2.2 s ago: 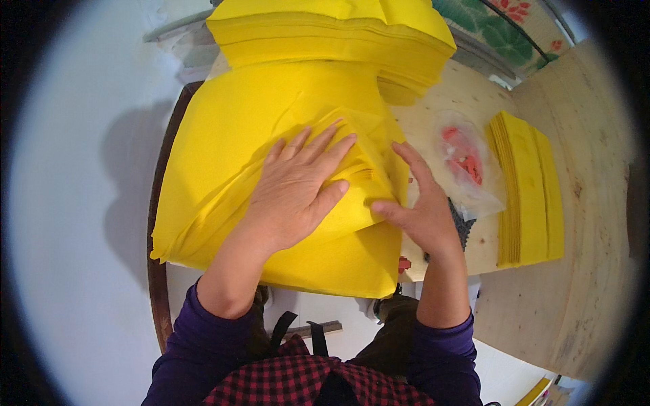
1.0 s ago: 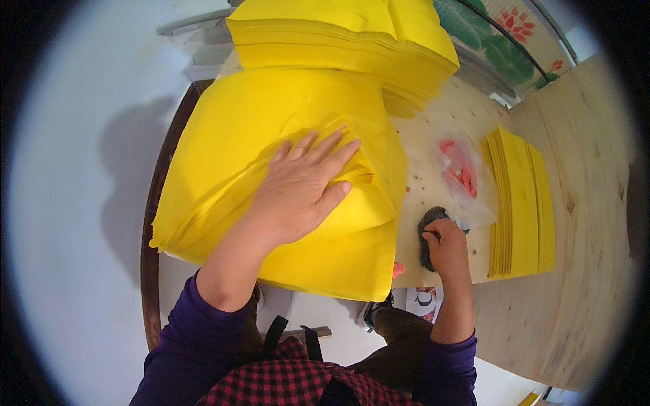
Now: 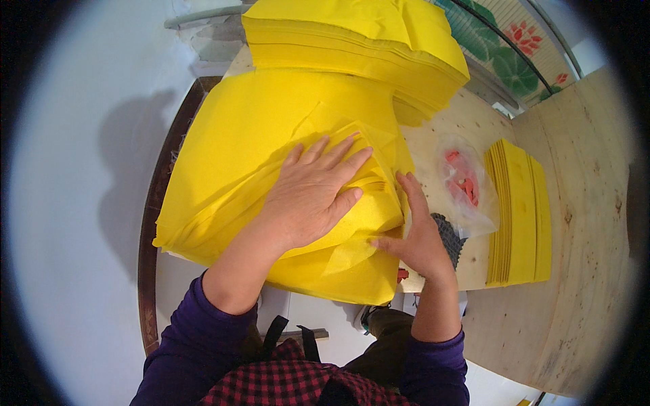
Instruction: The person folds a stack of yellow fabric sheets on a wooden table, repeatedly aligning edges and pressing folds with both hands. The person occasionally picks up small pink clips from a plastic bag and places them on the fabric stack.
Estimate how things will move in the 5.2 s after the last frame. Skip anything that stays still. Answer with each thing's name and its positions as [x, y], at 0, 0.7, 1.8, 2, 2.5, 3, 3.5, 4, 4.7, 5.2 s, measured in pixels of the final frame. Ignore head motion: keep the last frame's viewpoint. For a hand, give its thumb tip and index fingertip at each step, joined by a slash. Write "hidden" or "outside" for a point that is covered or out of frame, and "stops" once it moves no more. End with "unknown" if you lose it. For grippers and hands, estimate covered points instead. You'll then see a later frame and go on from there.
right hand: [374, 239]/[401, 177] [374, 235]/[403, 173] [372, 211]/[400, 164] [373, 226]/[398, 168] [371, 213]/[403, 163] [379, 211]/[408, 160] [381, 231]/[404, 168] [377, 228]/[401, 170] [375, 232]/[400, 168] [375, 222]/[400, 166]

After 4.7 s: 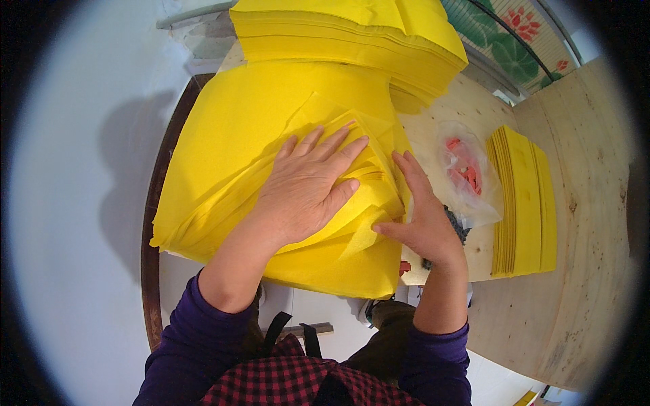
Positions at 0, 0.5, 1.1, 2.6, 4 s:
stack of yellow fabric sheets: [292, 181] [293, 180] [292, 180] [294, 180] [306, 174]
right hand: [375, 224]/[399, 157] [375, 213]/[399, 155] [373, 202]/[399, 152] [424, 194]/[428, 170] [469, 179]/[473, 176]

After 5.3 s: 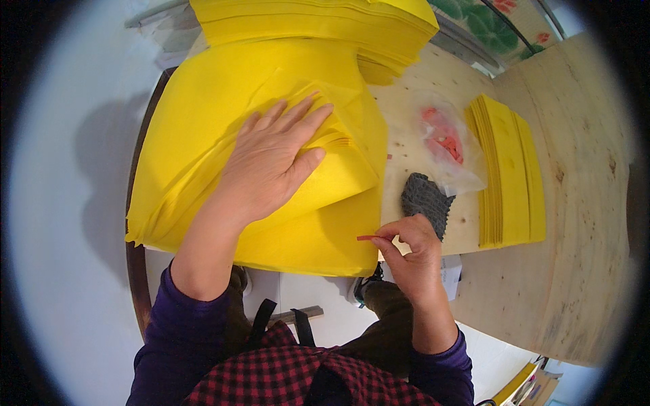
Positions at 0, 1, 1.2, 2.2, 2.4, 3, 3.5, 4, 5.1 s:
right hand: [375, 241]/[375, 236] [377, 244]/[380, 236] [389, 236]/[392, 230] [356, 203]/[376, 134] [354, 175]/[379, 124] [351, 190]/[371, 124] [345, 185]/[366, 125] [416, 204]/[423, 195] [416, 202]/[427, 199]

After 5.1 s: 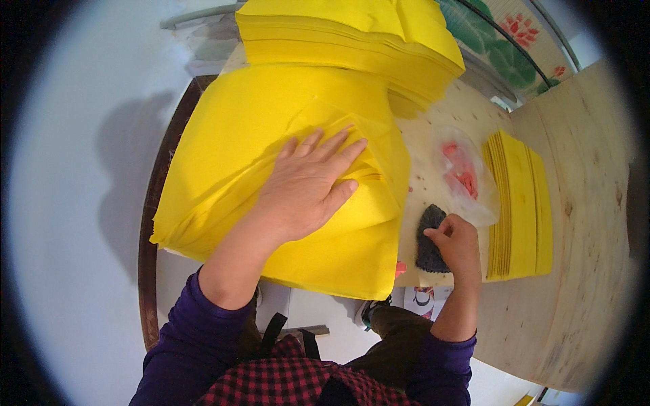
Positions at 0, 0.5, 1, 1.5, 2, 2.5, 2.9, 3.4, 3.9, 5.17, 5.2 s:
right hand: [430, 233]/[441, 231] [377, 205]/[399, 163] [384, 217]/[407, 164] [375, 222]/[397, 162] [374, 204]/[396, 157] [379, 204]/[399, 156] [371, 221]/[396, 158] [375, 211]/[397, 156] [373, 197]/[395, 155] [371, 207]/[397, 153] [370, 205]/[397, 153]

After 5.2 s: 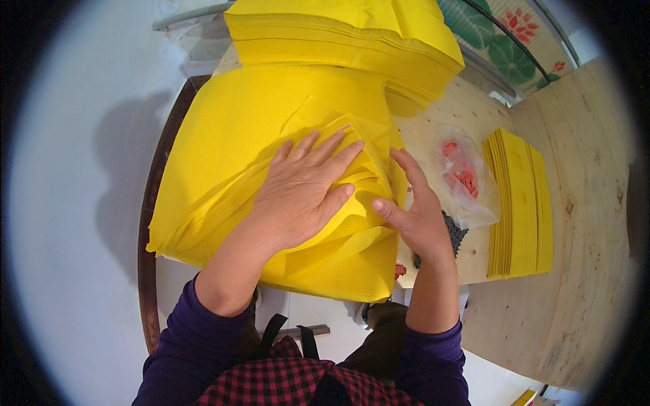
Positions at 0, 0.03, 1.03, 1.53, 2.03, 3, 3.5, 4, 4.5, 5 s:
right hand: [370, 210]/[396, 154] [368, 208]/[395, 154] [370, 221]/[395, 158] [369, 200]/[391, 155] [374, 215]/[397, 154] [366, 209]/[389, 158] [367, 197]/[397, 150] [374, 215]/[402, 154] [367, 225]/[393, 159] [366, 210]/[390, 155]

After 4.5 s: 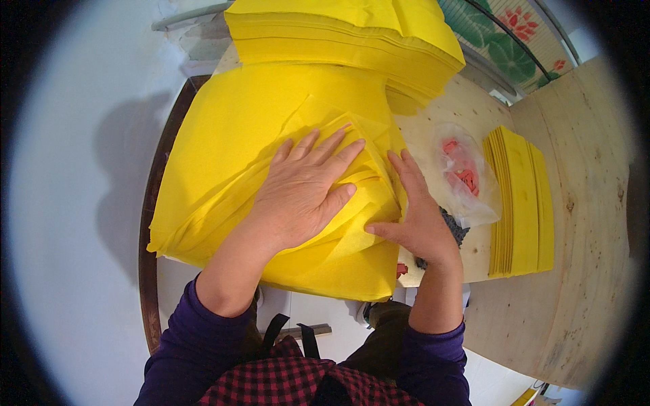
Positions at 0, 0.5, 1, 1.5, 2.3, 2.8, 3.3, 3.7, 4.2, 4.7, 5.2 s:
right hand: [368, 224]/[393, 157] [367, 208]/[390, 153] [417, 220]/[426, 202] [428, 221]/[435, 225] [431, 217]/[436, 211] [372, 200]/[395, 162] [378, 231]/[399, 164] [369, 203]/[392, 159] [379, 206]/[402, 154] [373, 222]/[393, 160] [430, 194]/[426, 189]

